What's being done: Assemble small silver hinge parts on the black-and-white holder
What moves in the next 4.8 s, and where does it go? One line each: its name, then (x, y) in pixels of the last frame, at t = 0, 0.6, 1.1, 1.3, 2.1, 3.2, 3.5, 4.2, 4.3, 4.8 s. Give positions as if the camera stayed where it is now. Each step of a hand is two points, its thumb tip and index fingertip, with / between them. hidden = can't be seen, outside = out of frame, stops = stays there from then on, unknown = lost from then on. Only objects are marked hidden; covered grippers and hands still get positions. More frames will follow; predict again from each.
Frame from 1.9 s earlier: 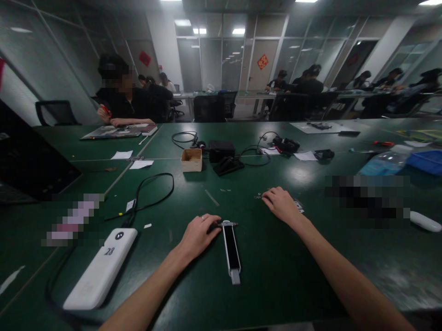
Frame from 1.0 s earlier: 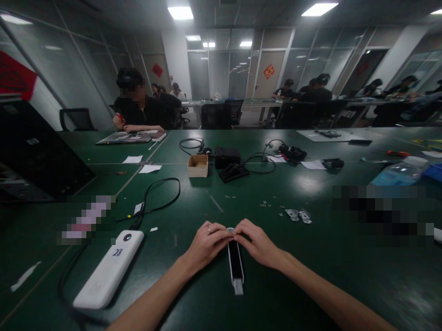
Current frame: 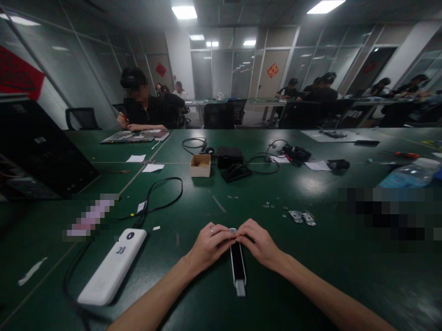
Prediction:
left hand: (233, 240)/(236, 236) (233, 241)/(235, 238) (232, 243)/(235, 240) (226, 237)/(229, 235) (221, 235)/(223, 234) (224, 235)/(226, 233) (223, 236)/(226, 234) (224, 235)/(228, 228) (226, 236)/(229, 228) (235, 245)/(237, 238)
right hand: (238, 236)/(235, 239) (239, 238)/(232, 239) (237, 237)/(236, 233) (240, 233)/(239, 230) (245, 234)/(242, 233) (273, 206)/(272, 206) (274, 207)/(273, 208) (266, 216)/(268, 217) (259, 220)/(258, 219) (237, 240)/(236, 239)

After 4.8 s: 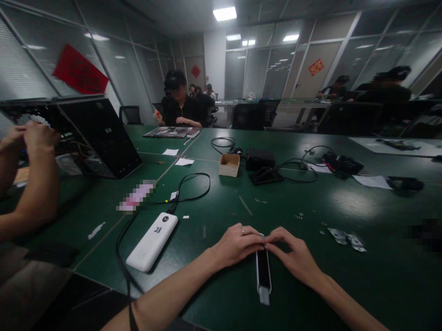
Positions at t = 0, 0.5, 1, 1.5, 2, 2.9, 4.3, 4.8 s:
black-and-white holder: (263, 268) (263, 268) (262, 265) (263, 266) (262, 266) (263, 266) (267, 270) (269, 275)
left hand: (263, 248)/(266, 242) (246, 234)/(248, 230) (249, 242)/(252, 238) (247, 239)/(248, 237) (249, 237)/(251, 235) (250, 238)/(251, 235) (257, 236)/(257, 239) (264, 240)/(260, 240)
right hand: (267, 244)/(266, 242) (275, 240)/(272, 237) (275, 242)/(271, 242) (275, 242)/(271, 242) stops

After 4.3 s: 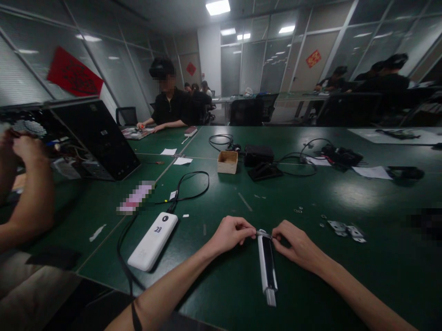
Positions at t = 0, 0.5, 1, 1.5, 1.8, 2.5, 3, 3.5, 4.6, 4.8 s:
black-and-white holder: (267, 265) (269, 270) (265, 266) (268, 261) (262, 257) stops
left hand: (257, 232)/(257, 234) (263, 236)/(260, 235) (259, 232)/(255, 232) (255, 230)/(257, 232) (252, 231)/(256, 228) (249, 229)/(255, 224) (250, 228)/(254, 222) (251, 228)/(254, 223) (263, 240)/(265, 236) (263, 241)/(267, 237)
right hand: (275, 239)/(272, 239) (274, 239)/(271, 240) (274, 239)/(272, 240) (275, 235)/(273, 235) (274, 235)/(272, 236) (301, 211)/(297, 209) (305, 216)/(307, 220) (304, 222)/(300, 217) (267, 239)/(275, 232) (266, 240)/(273, 234)

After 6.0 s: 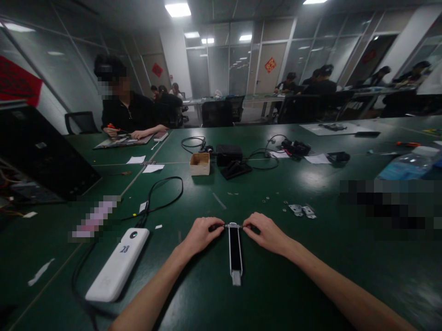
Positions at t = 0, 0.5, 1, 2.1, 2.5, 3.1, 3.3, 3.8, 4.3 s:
silver hinge plate: (296, 210) (296, 210) (296, 210) (296, 210) (296, 210) (293, 205) (292, 204) (290, 201) (234, 232)
left hand: (223, 228)/(227, 227) (225, 229)/(228, 227) (225, 229)/(228, 227) (225, 229)/(228, 228) (225, 229)/(228, 228) (225, 230)/(228, 223) (225, 230)/(228, 225) (225, 229)/(227, 227) (232, 235)/(233, 229)
right hand: (246, 229)/(243, 229) (244, 229)/(240, 227) (243, 229)/(239, 227) (242, 230)/(239, 227) (242, 230)/(239, 227) (267, 206)/(266, 200) (293, 203)/(295, 202) (293, 198)/(291, 195) (244, 231)/(238, 232)

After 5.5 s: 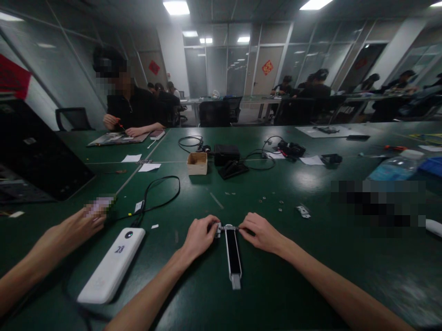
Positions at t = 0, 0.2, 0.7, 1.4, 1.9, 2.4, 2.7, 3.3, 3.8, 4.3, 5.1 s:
silver hinge plate: (303, 211) (303, 211) (284, 211) (258, 210) (247, 229) (246, 230) (246, 231) (245, 233) stops
left hand: (217, 224)/(221, 225) (217, 223)/(220, 225) (215, 227)/(217, 228) (220, 228)/(221, 229) (220, 232)/(220, 231) stops
right hand: (242, 230)/(239, 231) (241, 230)/(240, 232) (285, 201)/(288, 198) (258, 215)/(253, 209) (244, 231)/(238, 227) (240, 232)/(236, 230) (243, 231)/(240, 230) (263, 204)/(259, 200) (250, 221)/(251, 224) (243, 226)/(245, 232) (245, 232)/(243, 231)

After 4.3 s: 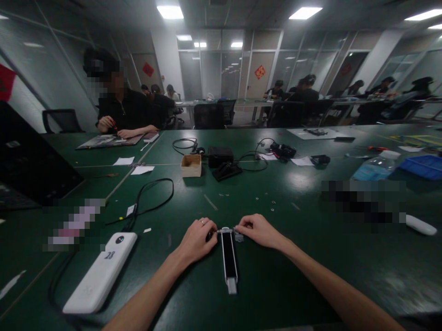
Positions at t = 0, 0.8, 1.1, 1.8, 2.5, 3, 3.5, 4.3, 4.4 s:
left hand: (216, 234)/(217, 234) (216, 233)/(217, 234) (217, 233)/(218, 233) (216, 229)/(219, 220) (224, 236)/(225, 234) (223, 235)/(225, 232) (220, 232)/(222, 230) (217, 233)/(219, 233) (217, 232)/(219, 233)
right hand: (236, 227)/(238, 233) (238, 233)/(236, 232) (243, 227)/(243, 226) (259, 204)/(257, 205) (228, 234)/(224, 233) (228, 232)/(224, 233) (231, 234)/(223, 232) (240, 234)/(239, 234) (240, 234)/(239, 234)

